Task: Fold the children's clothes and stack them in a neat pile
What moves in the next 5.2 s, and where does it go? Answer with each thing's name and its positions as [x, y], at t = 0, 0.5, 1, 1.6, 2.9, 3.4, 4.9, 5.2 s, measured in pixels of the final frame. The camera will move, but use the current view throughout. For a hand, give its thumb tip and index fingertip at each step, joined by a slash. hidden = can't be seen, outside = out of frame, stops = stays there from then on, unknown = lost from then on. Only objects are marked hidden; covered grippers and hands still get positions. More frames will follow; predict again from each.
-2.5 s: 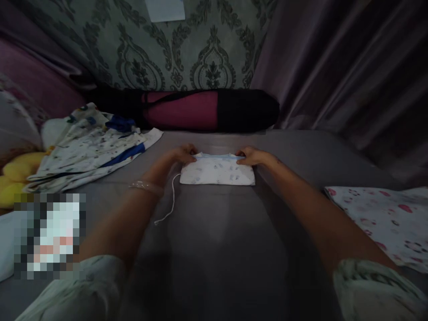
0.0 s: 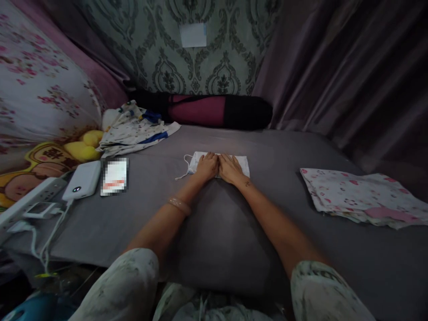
left hand: [218, 162]/[219, 159] [218, 164]/[216, 156] [213, 162]/[207, 154] [208, 158]/[205, 152] [211, 162]/[209, 155] [217, 164]/[215, 157] [187, 141]/[197, 142] [184, 140]/[195, 142]
right hand: [220, 164]/[218, 156] [221, 164]/[222, 156] [229, 163]/[231, 157] [234, 162]/[237, 155] unknown

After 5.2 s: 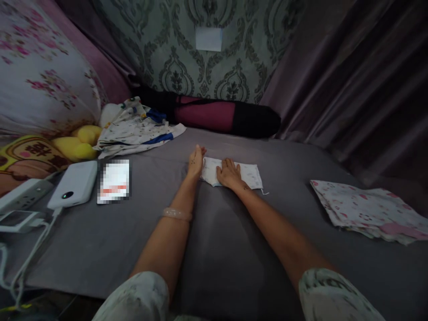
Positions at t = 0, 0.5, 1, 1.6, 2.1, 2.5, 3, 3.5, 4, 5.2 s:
left hand: [195, 145]/[204, 147] [197, 146]/[206, 149] [189, 142]/[200, 145] [192, 143]/[202, 147] [196, 145]/[204, 149] [199, 146]/[206, 150] [205, 149]/[210, 153] [218, 170]/[220, 165] [228, 170]/[229, 165] [209, 164]/[202, 163]
right hand: [218, 167]/[222, 160] [207, 167]/[213, 160] [199, 166]/[203, 159] [209, 164]/[210, 155] [209, 167]/[210, 160] [221, 167]/[222, 160] [221, 167]/[221, 161] [229, 168]/[231, 162] [237, 167]/[241, 160] [253, 173]/[254, 175]

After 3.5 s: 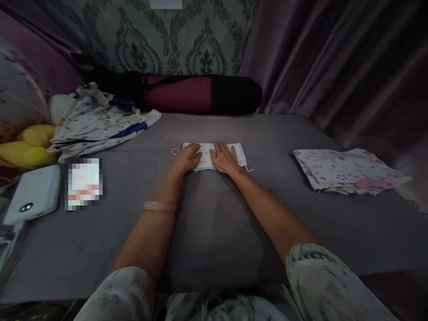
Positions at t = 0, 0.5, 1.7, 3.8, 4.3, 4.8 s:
white baby garment with blue trim and ties: [210, 156] [214, 156] [213, 156] [333, 157] [355, 164] [348, 167]
left hand: [201, 154]/[203, 149] [209, 152]/[211, 147] [190, 149]/[183, 149] unknown
right hand: [211, 150]/[214, 144] [220, 148]/[224, 140] [238, 152]/[239, 154] [376, 152]/[383, 149] [394, 155]/[394, 151] [392, 165]/[394, 160]

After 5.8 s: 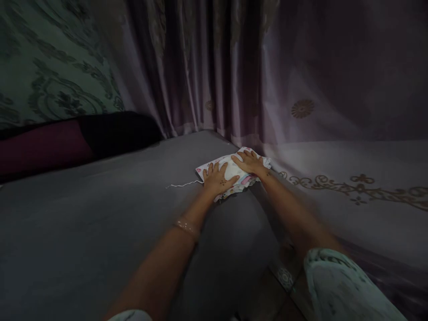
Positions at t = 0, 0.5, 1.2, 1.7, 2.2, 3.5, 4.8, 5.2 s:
white baby garment with blue trim and ties: [231, 169] [222, 175] [171, 198] stops
white printed long-sleeve baby shirt: hidden hidden outside outside outside outside outside [11, 240]
left hand: [239, 177]/[226, 163] [207, 180]/[201, 170] [53, 232]/[47, 224] [50, 233]/[46, 223] outside outside [57, 208]/[71, 210] [10, 231]/[30, 214]
right hand: [232, 157]/[237, 153] [224, 159]/[226, 152] [189, 164]/[189, 148] [90, 230]/[102, 212] [84, 240]/[97, 217] [85, 238]/[97, 218] [93, 217]/[96, 211] [90, 192]/[105, 191]

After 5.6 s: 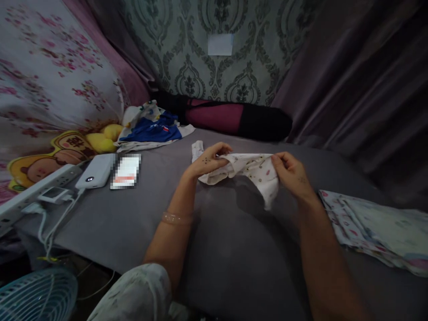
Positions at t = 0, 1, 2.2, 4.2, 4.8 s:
white printed long-sleeve baby shirt: [242, 169] [240, 176] [244, 171] [244, 146] [240, 180]
left hand: [226, 162]/[232, 152] [239, 163]/[241, 163] [220, 154]/[219, 156] unknown
right hand: [272, 156]/[269, 163] [251, 168]/[247, 170] [264, 170]/[264, 172] [299, 119]/[290, 124] [310, 127]/[302, 136]

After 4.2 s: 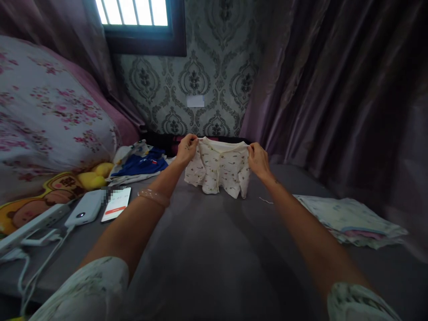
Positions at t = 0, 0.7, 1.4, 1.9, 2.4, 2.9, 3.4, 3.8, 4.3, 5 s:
white printed long-sleeve baby shirt: [219, 167] [216, 189] [214, 209] [213, 197] [212, 199] [213, 199] [208, 192] stops
right hand: [249, 146]/[246, 149] [252, 150]/[251, 155] [235, 182]/[236, 184] [232, 174]/[233, 175] [219, 178]/[224, 174] [224, 175]/[227, 172] [252, 195]/[257, 197] [253, 193]/[256, 195] [260, 194]/[255, 191] [268, 193]/[265, 192]

